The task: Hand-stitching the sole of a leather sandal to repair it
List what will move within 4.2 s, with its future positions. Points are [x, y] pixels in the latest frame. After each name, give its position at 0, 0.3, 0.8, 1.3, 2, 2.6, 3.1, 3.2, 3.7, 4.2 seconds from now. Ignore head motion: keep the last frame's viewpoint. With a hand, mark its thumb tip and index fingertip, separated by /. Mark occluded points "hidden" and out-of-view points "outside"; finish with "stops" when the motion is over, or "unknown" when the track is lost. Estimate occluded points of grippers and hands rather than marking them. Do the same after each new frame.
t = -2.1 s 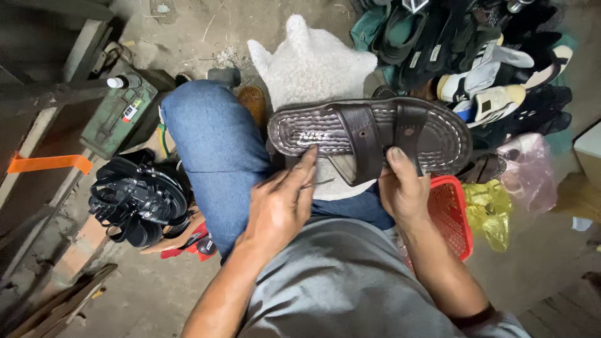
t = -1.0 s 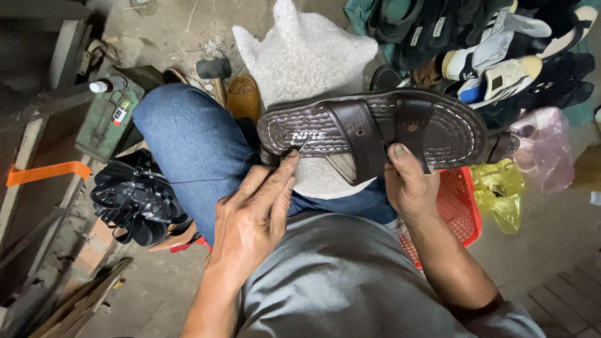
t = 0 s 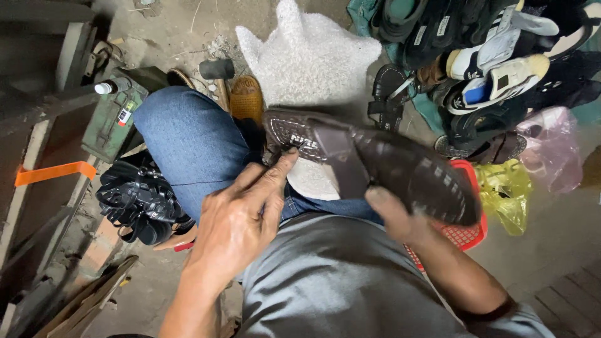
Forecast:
dark brown leather sandal: [368, 163] [331, 183] [327, 188] [327, 184] [305, 190] [270, 206] [269, 209] [269, 211] [271, 201] [274, 195]
stitching awl: [294, 151] hidden hidden hidden [273, 145] [246, 164] [243, 169] [243, 169] [244, 161] [240, 165]
thin black thread: hidden [365, 139] [365, 139] [365, 139] [365, 139] [365, 139] [298, 186] [294, 192] [279, 154] hidden
left hand: [279, 190]/[293, 150] [266, 186]/[286, 151] [277, 182]/[291, 145] [278, 179]/[291, 145] [263, 165]/[273, 156] [240, 167]/[238, 174] [238, 172]/[244, 165] [241, 171]/[246, 179] [239, 165]/[246, 162] [251, 166]/[234, 177]
right hand: [369, 189]/[374, 151] [338, 214]/[347, 178] [340, 170]/[316, 153] [349, 198]/[338, 171] [341, 234]/[311, 180] [360, 134]/[376, 99] [306, 199]/[300, 202] [319, 204]/[304, 204] [287, 167]/[269, 141] [299, 158]/[232, 147]

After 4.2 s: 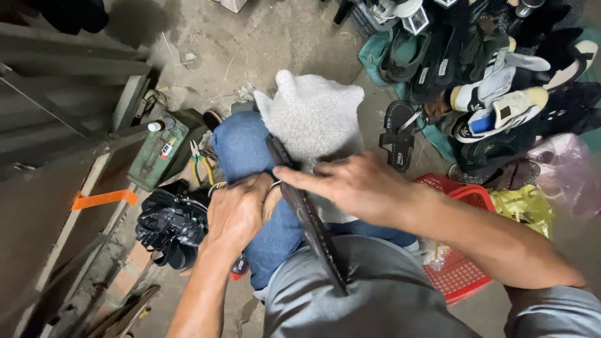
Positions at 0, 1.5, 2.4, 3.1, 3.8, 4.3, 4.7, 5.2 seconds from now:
dark brown leather sandal: [303, 208] [297, 214] [320, 198] [316, 197] [339, 195] [336, 199] [322, 203] [315, 204]
stitching awl: [272, 186] [254, 194] [288, 218] [300, 227] [297, 191] [213, 249] [149, 293] [256, 227]
thin black thread: hidden [309, 175] [252, 198] [255, 198] [301, 189] [289, 201] [262, 201] [338, 171]
left hand: [282, 187]/[267, 196] [249, 194]/[248, 215] [290, 219]/[290, 211] [298, 225]/[302, 224] [299, 182]/[298, 175] [290, 209]/[291, 211] [176, 275]/[171, 277] [268, 218]/[256, 190]
right hand: [324, 176]/[271, 167] [327, 193]/[317, 171] [355, 232]/[345, 195] [354, 228]/[355, 238] [391, 214]/[377, 233] [373, 234]/[377, 240] [369, 238]/[365, 220] [384, 174]/[396, 154]

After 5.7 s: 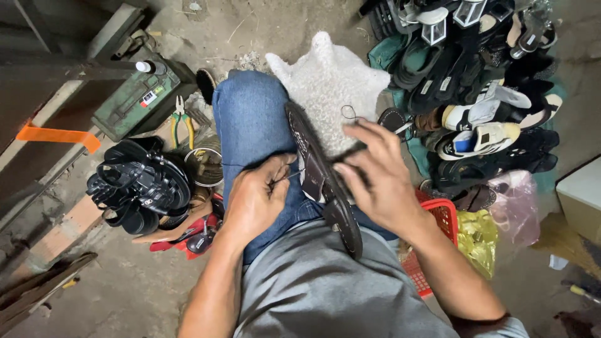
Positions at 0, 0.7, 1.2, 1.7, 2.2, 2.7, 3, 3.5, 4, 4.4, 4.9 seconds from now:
dark brown leather sandal: [323, 178] [323, 178] [323, 178] [333, 173] [374, 152] [380, 149] [382, 148] [383, 150] [338, 185] [325, 194] [327, 190]
stitching awl: [283, 179] [292, 180] [295, 181] [300, 180] [300, 158] [339, 155] [340, 152] [340, 154] [309, 160] hidden hidden
thin black thread: [348, 114] [341, 165] [246, 165] stops
left hand: [283, 182]/[295, 161] [294, 176]/[306, 164] [293, 179]/[305, 155] [298, 178]/[309, 153] [297, 185]/[296, 153] [329, 183]/[335, 159] [331, 179]/[337, 156] [330, 180]/[338, 155] [287, 184]/[303, 161] [282, 178]/[291, 164] [291, 167]/[294, 175]
right hand: [339, 165]/[342, 169] [376, 204]/[372, 187] [344, 250]/[357, 181] [346, 235]/[351, 202] [435, 158]/[427, 155] [444, 156]/[433, 154] [445, 156]/[433, 153] [445, 163]/[432, 153] [337, 227]/[342, 188] [338, 245]/[339, 180] [339, 229]/[339, 179]

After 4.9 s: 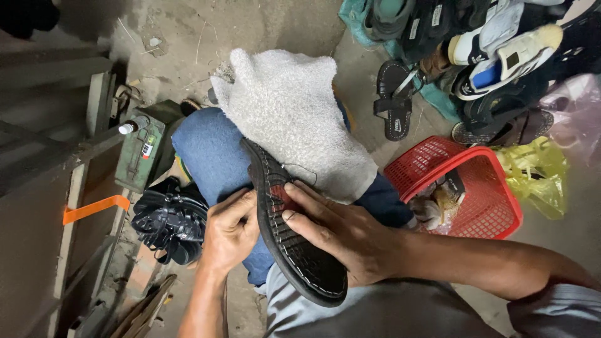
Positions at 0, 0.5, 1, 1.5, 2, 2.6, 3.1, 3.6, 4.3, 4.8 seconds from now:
dark brown leather sandal: [289, 223] [280, 225] [278, 223] [277, 220] [279, 210] [271, 211] [285, 206] [318, 171] [301, 181] [295, 178]
stitching awl: hidden hidden hidden [255, 193] [256, 187] [222, 217] [232, 206] [247, 199] [263, 196] [263, 205]
thin black thread: [304, 170] [298, 174] [291, 178] [284, 182] [284, 177] [235, 201] [241, 201] [203, 208] stops
left hand: [259, 200]/[266, 205] [249, 210]/[249, 212] [246, 205]/[245, 217] [258, 197]/[249, 216] [262, 194]/[246, 207] [251, 226]/[229, 235] [271, 216]/[236, 220] [263, 202]/[255, 208] [274, 189]/[274, 186] [265, 206]/[262, 205]
right hand: [307, 265]/[289, 217] [325, 268]/[297, 225] [294, 196]/[300, 193] [285, 189]/[270, 180] [301, 179]/[286, 179] [312, 204]/[300, 210] [306, 300]/[296, 203] [381, 198]/[367, 192] [353, 206]/[331, 178] [341, 198]/[338, 189]

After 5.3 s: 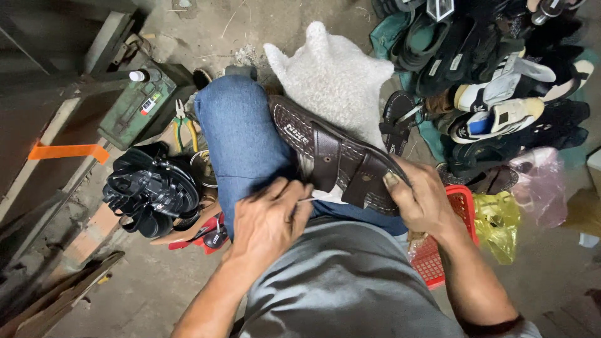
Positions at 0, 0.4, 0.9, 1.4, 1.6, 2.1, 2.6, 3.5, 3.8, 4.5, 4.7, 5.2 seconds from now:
dark brown leather sandal: [340, 158] [339, 155] [342, 153] [342, 150] [342, 150] [343, 151] [345, 154] [317, 180] stops
stitching awl: [302, 201] [281, 165] [294, 159] [285, 154] [289, 150] [288, 152] [275, 172] [130, 209] [262, 190] [276, 186] [279, 185] [283, 185]
thin black thread: [242, 177] hidden hidden hidden hidden hidden hidden [346, 152] [333, 151] [328, 165] [345, 175] [237, 175]
left hand: [310, 196]/[304, 203] [288, 170]/[273, 175] [307, 157]/[295, 155] [300, 161]/[294, 156] [308, 154]/[300, 149] [302, 162]/[298, 162] [300, 168]/[297, 168] [146, 207]/[131, 193] [276, 184]/[265, 151] [287, 186]/[298, 173] [290, 183]/[300, 172] [292, 179]/[301, 179]
right hand: [389, 179]/[395, 191] [394, 173]/[403, 195] [402, 170]/[409, 196] [406, 167]/[416, 196] [405, 168]/[416, 196] [404, 168]/[416, 198] [405, 176]/[417, 205] [455, 144]/[470, 126] [344, 163]/[351, 137] [385, 164]/[382, 181] [421, 185]/[422, 200] [351, 263]/[361, 189]

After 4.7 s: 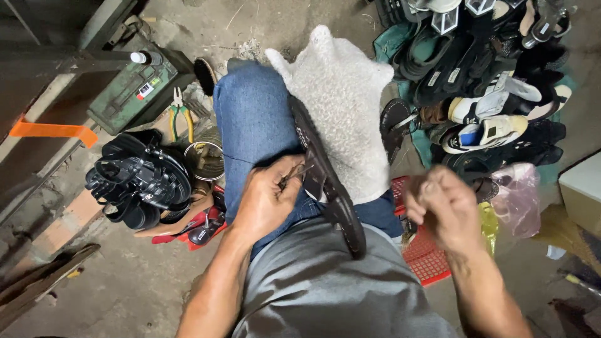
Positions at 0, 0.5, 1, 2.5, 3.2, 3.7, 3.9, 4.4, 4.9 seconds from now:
dark brown leather sandal: [327, 177] [327, 177] [335, 173] [378, 151] [382, 154] [381, 154] [380, 154] [382, 155] [350, 181]
stitching awl: [287, 177] [292, 177] [299, 176] [353, 165] [352, 163] [350, 162] [351, 162] [352, 161] [323, 162]
thin black thread: [352, 172] [242, 166] stops
left hand: [299, 176]/[309, 166] [301, 172]/[310, 173] [310, 171]/[320, 166] [344, 193]/[350, 168] [340, 193]/[347, 167] [338, 192]/[344, 167] [339, 190]/[346, 164] [341, 190]/[347, 162] [298, 189]/[318, 162]
right hand: [427, 185]/[426, 200] [354, 259]/[367, 187] [343, 243]/[368, 220] [474, 156]/[447, 142] [442, 160]/[434, 146] [441, 159]/[434, 147] [440, 161]/[435, 149] [442, 164]/[437, 151] [362, 226]/[371, 182]

